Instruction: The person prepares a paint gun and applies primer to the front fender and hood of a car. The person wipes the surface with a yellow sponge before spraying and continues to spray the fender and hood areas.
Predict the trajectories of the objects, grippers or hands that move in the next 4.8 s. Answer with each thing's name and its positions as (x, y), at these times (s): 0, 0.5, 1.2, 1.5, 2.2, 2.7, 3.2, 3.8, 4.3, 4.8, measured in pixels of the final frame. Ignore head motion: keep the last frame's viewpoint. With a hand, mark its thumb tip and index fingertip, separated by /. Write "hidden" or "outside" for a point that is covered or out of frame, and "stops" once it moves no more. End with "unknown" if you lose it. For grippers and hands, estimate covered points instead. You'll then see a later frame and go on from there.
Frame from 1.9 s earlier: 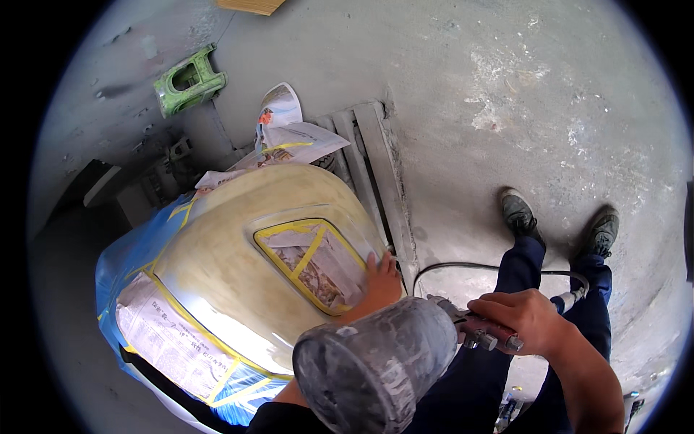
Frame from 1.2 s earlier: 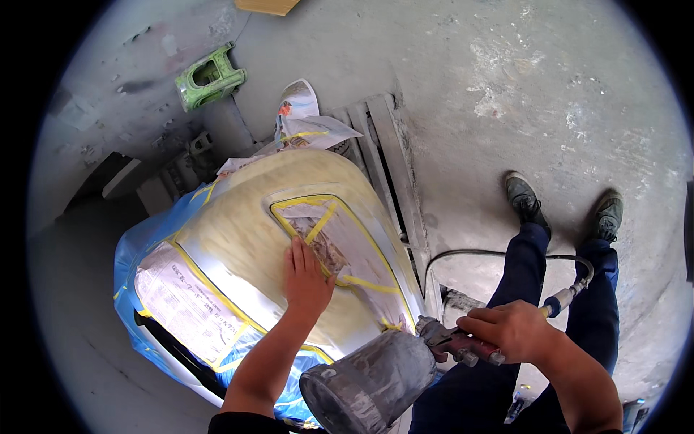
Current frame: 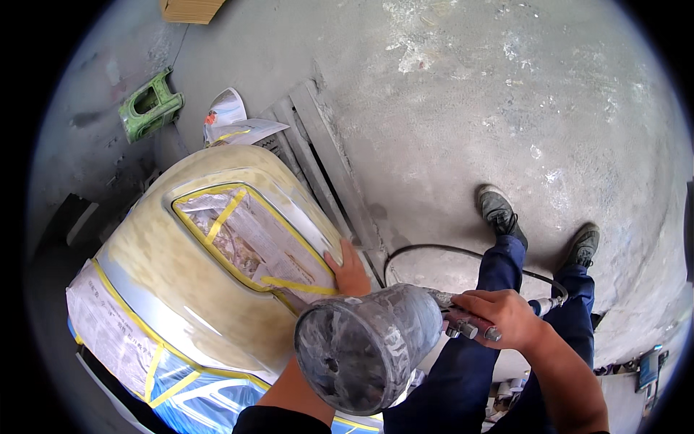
paint spray gun with dark cup: (407, 329) (410, 326) (432, 365) (421, 367) (431, 377) (455, 392) outside outside outside outside
black air hose: (455, 250) (472, 258) (472, 311) (468, 309) (464, 336) (460, 346) (438, 414) outside outside outside
left hand: (358, 272)/(349, 253) (328, 224)/(311, 201) (365, 280)/(352, 259) (389, 319)/(385, 303) (392, 319)/(383, 307) (461, 389)/(461, 390) (457, 421)/(460, 421) outside outside outside
right hand: (463, 324)/(454, 301) (479, 315)/(467, 297) (496, 344)/(486, 331) (480, 345)/(474, 336) (482, 366)/(478, 357) (497, 383)/(485, 373) outside/(498, 430) outside outside outside

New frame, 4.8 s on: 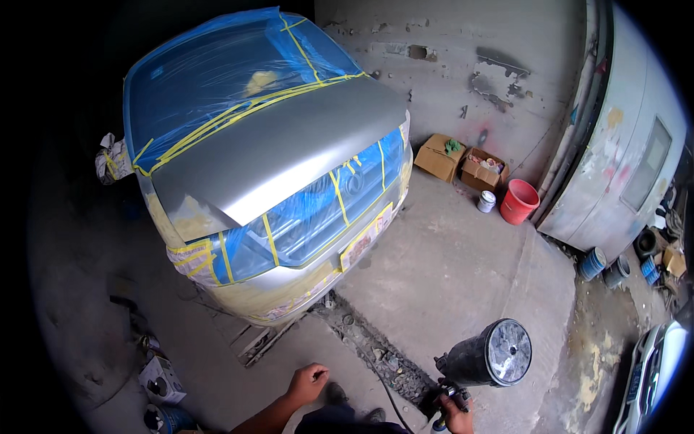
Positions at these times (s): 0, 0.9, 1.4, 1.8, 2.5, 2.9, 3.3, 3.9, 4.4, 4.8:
paint spray gun with dark cup: (475, 363) outside outside outside hidden hidden hidden outside outside (222, 423)
black air hose: (393, 404) outside outside outside outside outside outside outside outside outside
left hand: (328, 374)/(327, 372) outside outside outside outside outside outside outside (146, 353)/(172, 348) (142, 356)/(172, 354)
right hand: (440, 398)/(444, 393) outside outside outside outside outside outside outside outside outside

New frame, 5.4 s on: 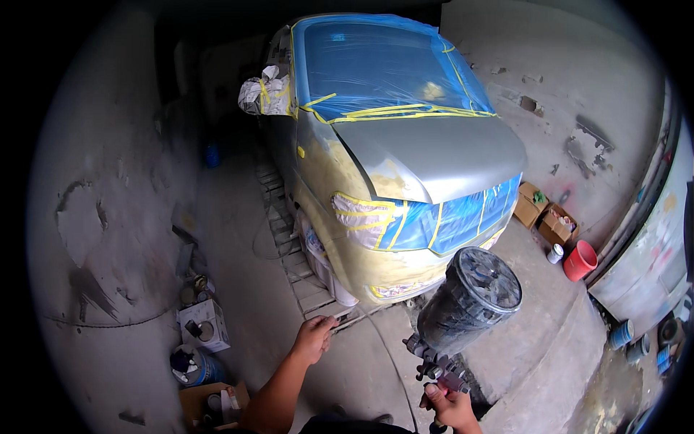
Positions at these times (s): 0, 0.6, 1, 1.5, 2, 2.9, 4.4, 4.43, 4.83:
paint spray gun with dark cup: (450, 328) (488, 272) (492, 245) (490, 248) (471, 239) (472, 219) (464, 169) (459, 161) (485, 178)
black air hose: (401, 380) (352, 325) (342, 287) (363, 273) (356, 255) (357, 247) (351, 220) (351, 216) (363, 237)
left hand: (332, 318)/(335, 326) (300, 350)/(299, 352) (302, 319)/(300, 322) (281, 339)/(276, 343) (302, 296)/(299, 300) (290, 321)/(288, 322) (293, 321)/(291, 321) (293, 321)/(291, 321) (291, 326)/(289, 327)
right hand: (425, 389)/(426, 389) (443, 324)/(447, 320) (446, 299)/(453, 298) (441, 289)/(448, 293) (415, 272)/(432, 278) (421, 254)/(434, 263) (430, 201)/(441, 215) (426, 195)/(437, 210) (455, 214)/(464, 222)

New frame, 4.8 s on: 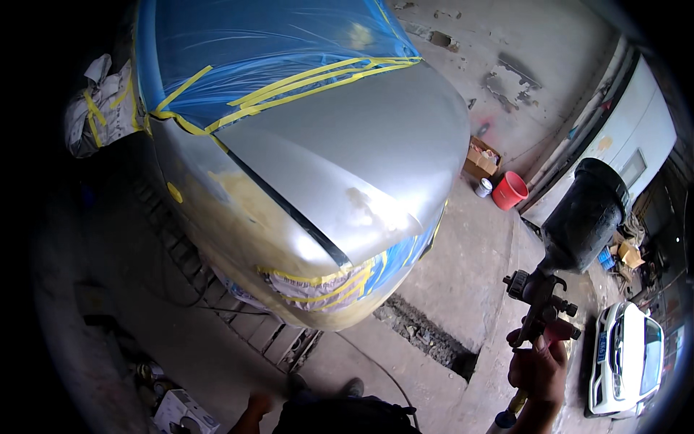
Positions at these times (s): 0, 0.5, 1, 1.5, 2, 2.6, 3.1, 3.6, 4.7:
paint spray gun with dark cup: (562, 257) (548, 218) (558, 250) (547, 278) (535, 292) (516, 331) (521, 303) (444, 191) (525, 322)
black air hose: (380, 369) (350, 360) (391, 373) (386, 366) (417, 384) (421, 378) (369, 379) (236, 373) (311, 375)
left hand: (271, 396)/(269, 397) (271, 391)/(269, 393) (267, 397)/(267, 401) (266, 391)/(263, 391) (256, 399)/(253, 400) (272, 411)/(270, 412) (273, 402)/(271, 406) (225, 388)/(225, 392) (271, 377)/(268, 379)
right hand: (541, 335)/(531, 320) (534, 304)/(519, 288) (541, 314)/(530, 307) (520, 343)/(510, 335) (510, 348)/(494, 344) (490, 386)/(472, 371) (488, 375)/(482, 359) (374, 361)/(382, 321) (484, 399)/(483, 383)

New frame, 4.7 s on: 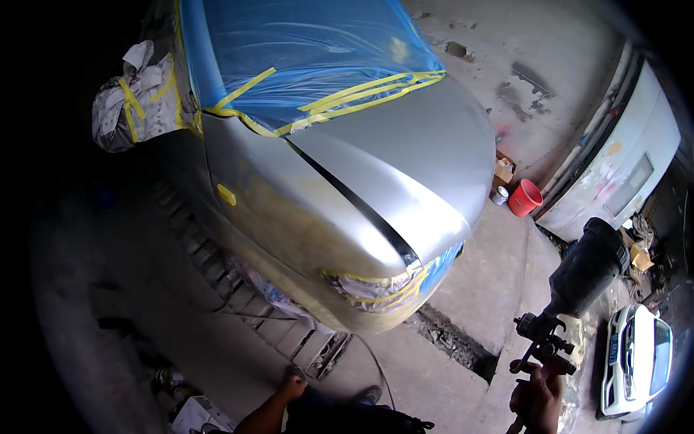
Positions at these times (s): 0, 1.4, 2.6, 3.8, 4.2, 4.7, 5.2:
paint spray gun with dark cup: (564, 304) (536, 358) (481, 412) outside outside outside (310, 394)
black air hose: (382, 371) (393, 399) (342, 404) (284, 387) (254, 383) (243, 381) (231, 375)
left hand: (306, 382)/(303, 384) (248, 387)/(245, 385) (237, 375)/(235, 377) (210, 353)/(208, 355) (192, 326)/(190, 326) (193, 327)/(192, 329) (191, 334)/(189, 335)
right hand: (539, 369)/(533, 360) (489, 399)/(482, 392) outside/(411, 423) outside outside outside/(281, 417) (237, 390)/(257, 380)

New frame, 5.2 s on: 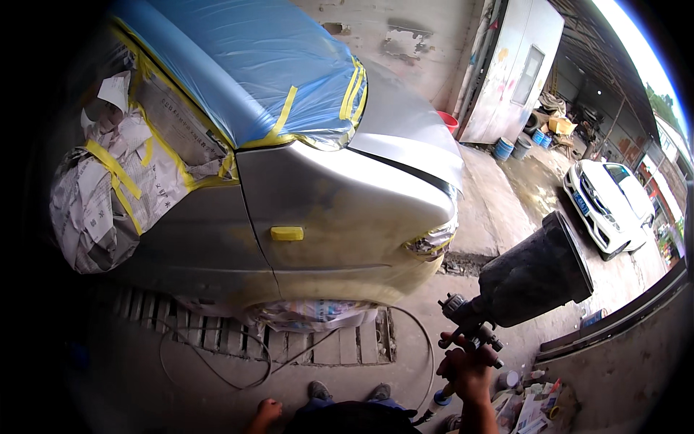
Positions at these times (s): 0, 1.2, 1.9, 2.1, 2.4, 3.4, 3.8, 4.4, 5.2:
paint spray gun with dark cup: (499, 298) (466, 308) (503, 334) (427, 355) (467, 348) (442, 374) (483, 365) (516, 342) (411, 385)
black air hose: (432, 356) (410, 395) (433, 351) (395, 312) (405, 320) (397, 321) (421, 354) (440, 357) (373, 329)
left hand: (281, 403)/(281, 405) (272, 404)/(273, 408) (287, 402)/(285, 404) (271, 410)/(269, 412) (270, 411)/(269, 413) (257, 408)/(256, 411) (268, 405)/(268, 405) (273, 414)/(273, 416) (242, 408)/(242, 410)
right hand: (449, 357)/(453, 336) (414, 370)/(412, 370) (456, 358)/(454, 354) (382, 376)/(375, 374) (415, 378)/(411, 372) (394, 380)/(390, 374) (437, 377)/(439, 368) (474, 356)/(473, 353) (351, 390)/(350, 387)

